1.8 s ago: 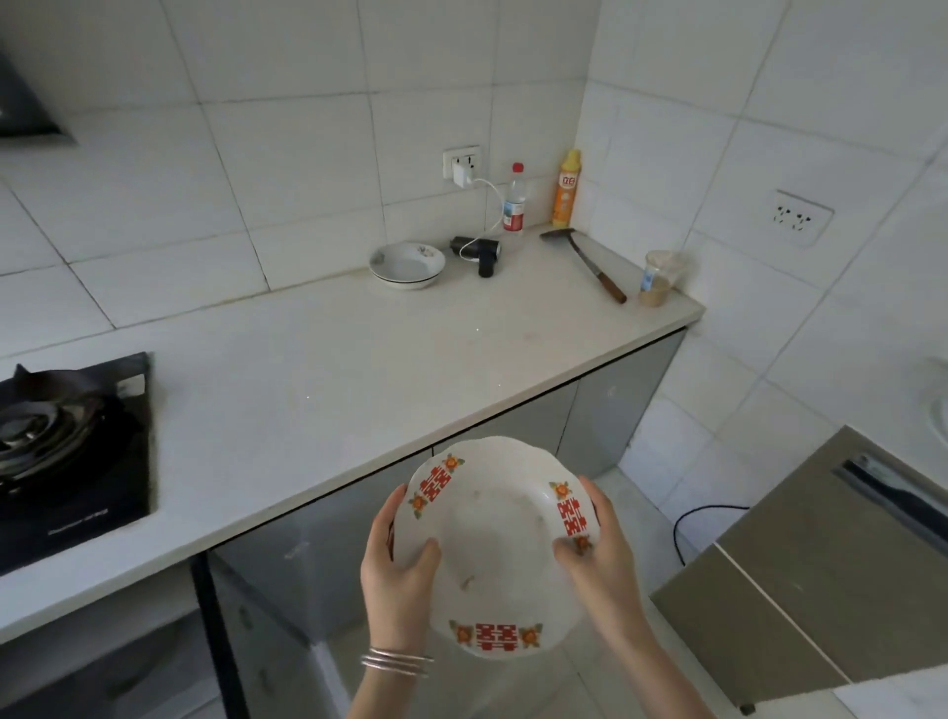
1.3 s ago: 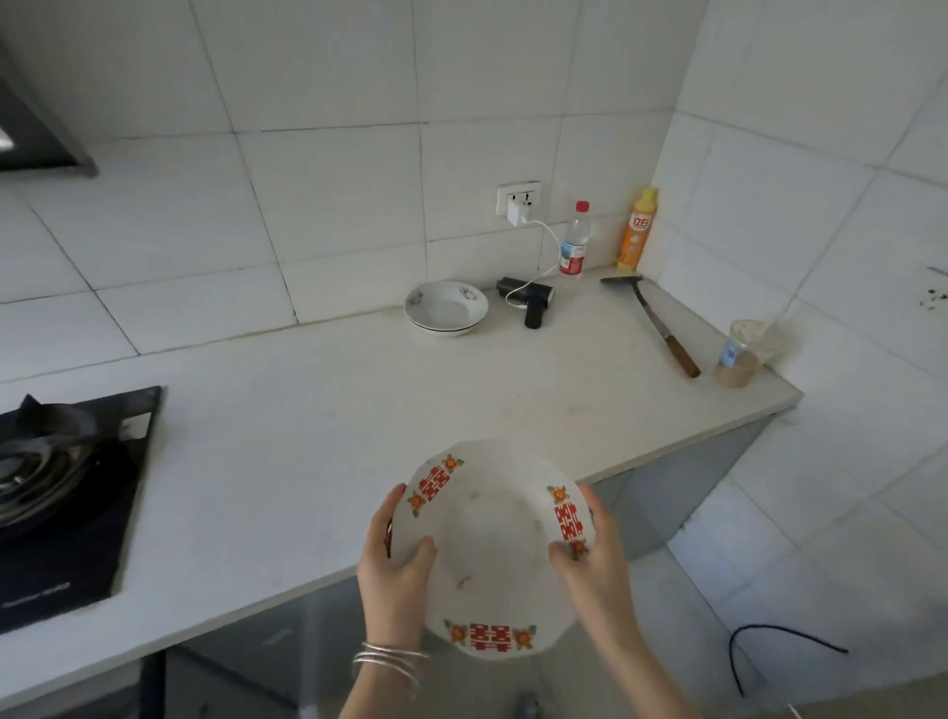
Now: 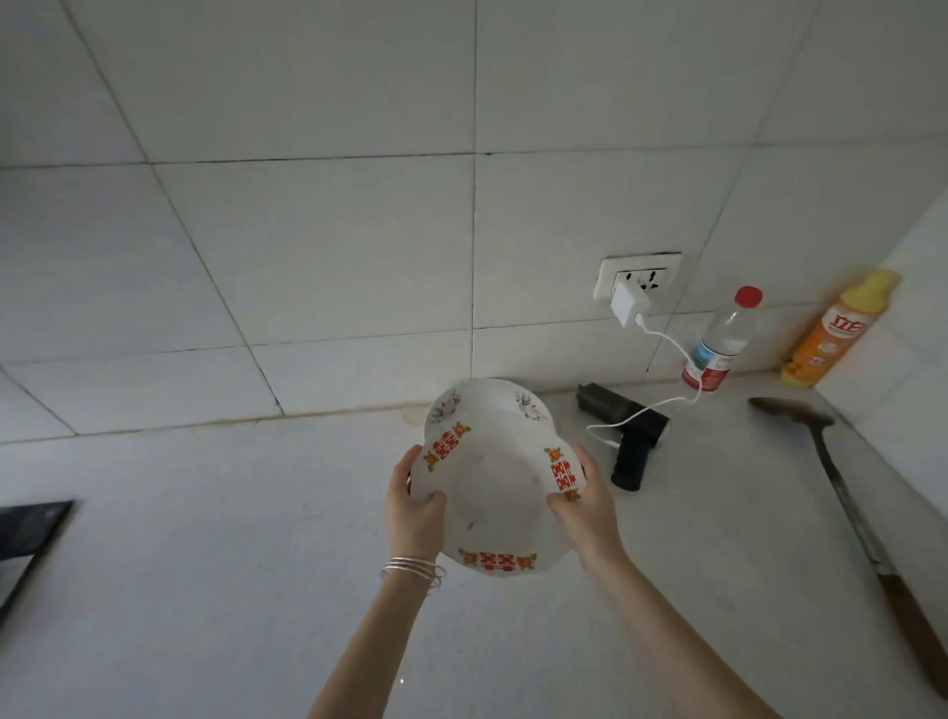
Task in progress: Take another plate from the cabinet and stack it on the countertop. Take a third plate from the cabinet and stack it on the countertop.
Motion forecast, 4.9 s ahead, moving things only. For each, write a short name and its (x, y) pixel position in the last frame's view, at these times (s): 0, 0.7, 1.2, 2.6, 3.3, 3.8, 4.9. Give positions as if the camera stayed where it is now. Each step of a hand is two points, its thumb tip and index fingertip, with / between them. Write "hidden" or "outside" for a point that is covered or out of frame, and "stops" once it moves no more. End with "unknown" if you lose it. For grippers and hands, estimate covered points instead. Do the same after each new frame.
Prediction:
white plate with red and orange pattern: (496, 494) (487, 443) (492, 435) (491, 428) (491, 428) (491, 428) hidden
left hand: (435, 500)/(423, 448) (439, 451)/(428, 415) (444, 439)/(431, 404) (442, 450)/(416, 424) outside unknown
right hand: (546, 495)/(553, 451) (531, 445)/(534, 409) (530, 438)/(532, 406) (528, 432)/(539, 397) outside unknown

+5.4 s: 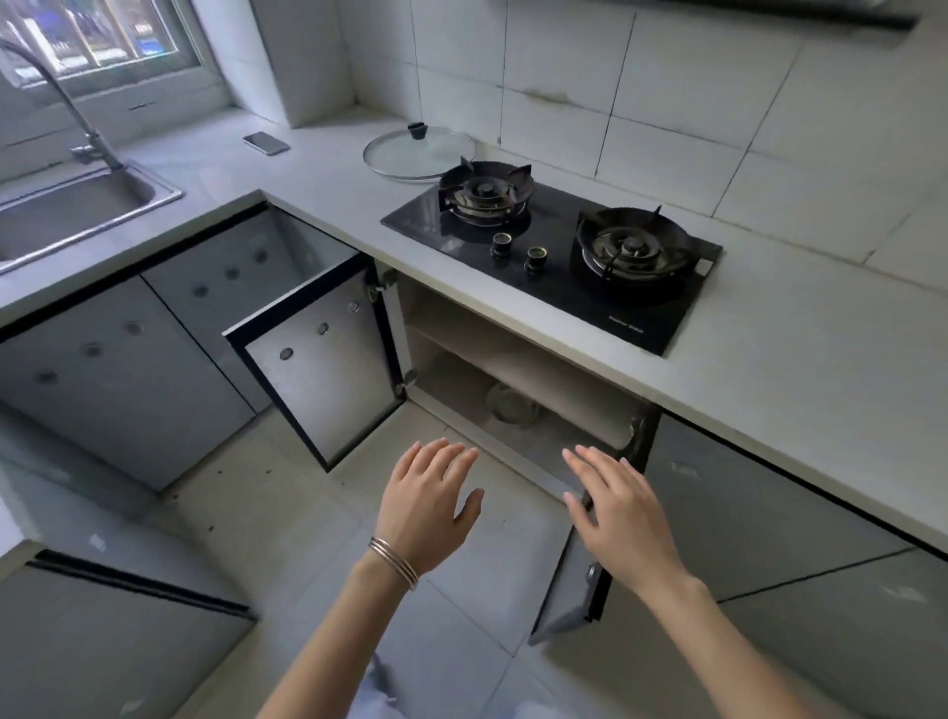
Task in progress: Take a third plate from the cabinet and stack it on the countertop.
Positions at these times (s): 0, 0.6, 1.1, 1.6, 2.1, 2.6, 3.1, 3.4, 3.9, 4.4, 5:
white plate with pink and blue flowers: (514, 403) (514, 403) (514, 403) (514, 403) (514, 403) (514, 403) (509, 409) (499, 427) (495, 435) (499, 437) (475, 443)
left hand: (480, 488)/(473, 460) (326, 373)/(340, 355) (379, 351)/(389, 342) (424, 355)/(431, 349) (458, 415)/(462, 411) (472, 428)/(478, 419) (472, 429)/(479, 421) (470, 437)/(477, 428) (473, 440)/(477, 434) (482, 432)/(484, 410) (454, 432)/(459, 416)
right hand: (570, 491)/(567, 456) (415, 384)/(434, 362) (455, 370)/(471, 361) (470, 377)/(478, 365) (486, 429)/(490, 419) (500, 433)/(503, 422) (502, 430)/(501, 426) (493, 445)/(492, 443) (487, 453)/(496, 452) (507, 447)/(522, 431) (491, 448)/(500, 435)

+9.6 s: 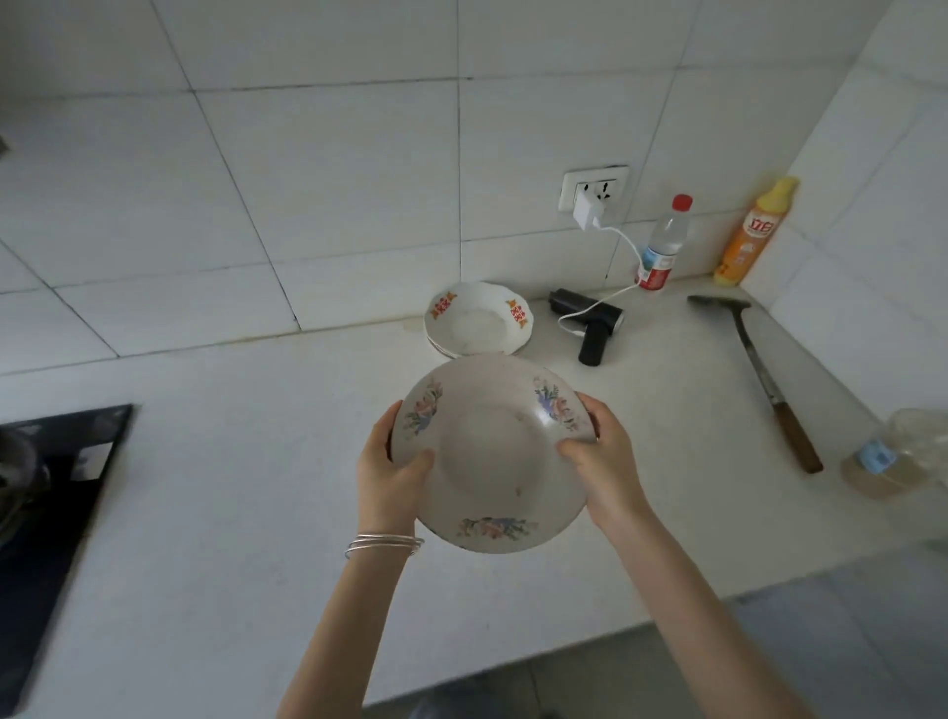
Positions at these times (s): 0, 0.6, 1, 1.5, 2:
white plate with pink and blue flowers: (493, 452) (472, 350) (477, 337) (481, 326) (477, 325)
left hand: (431, 459)/(417, 408) (424, 358)/(417, 327) (432, 341)/(431, 316) (436, 332)/(429, 309) (438, 328)/(428, 305)
right hand: (560, 452)/(559, 398) (515, 345)/(515, 319) (511, 332)/(511, 314) (516, 322)/(516, 306) (515, 321)/(521, 303)

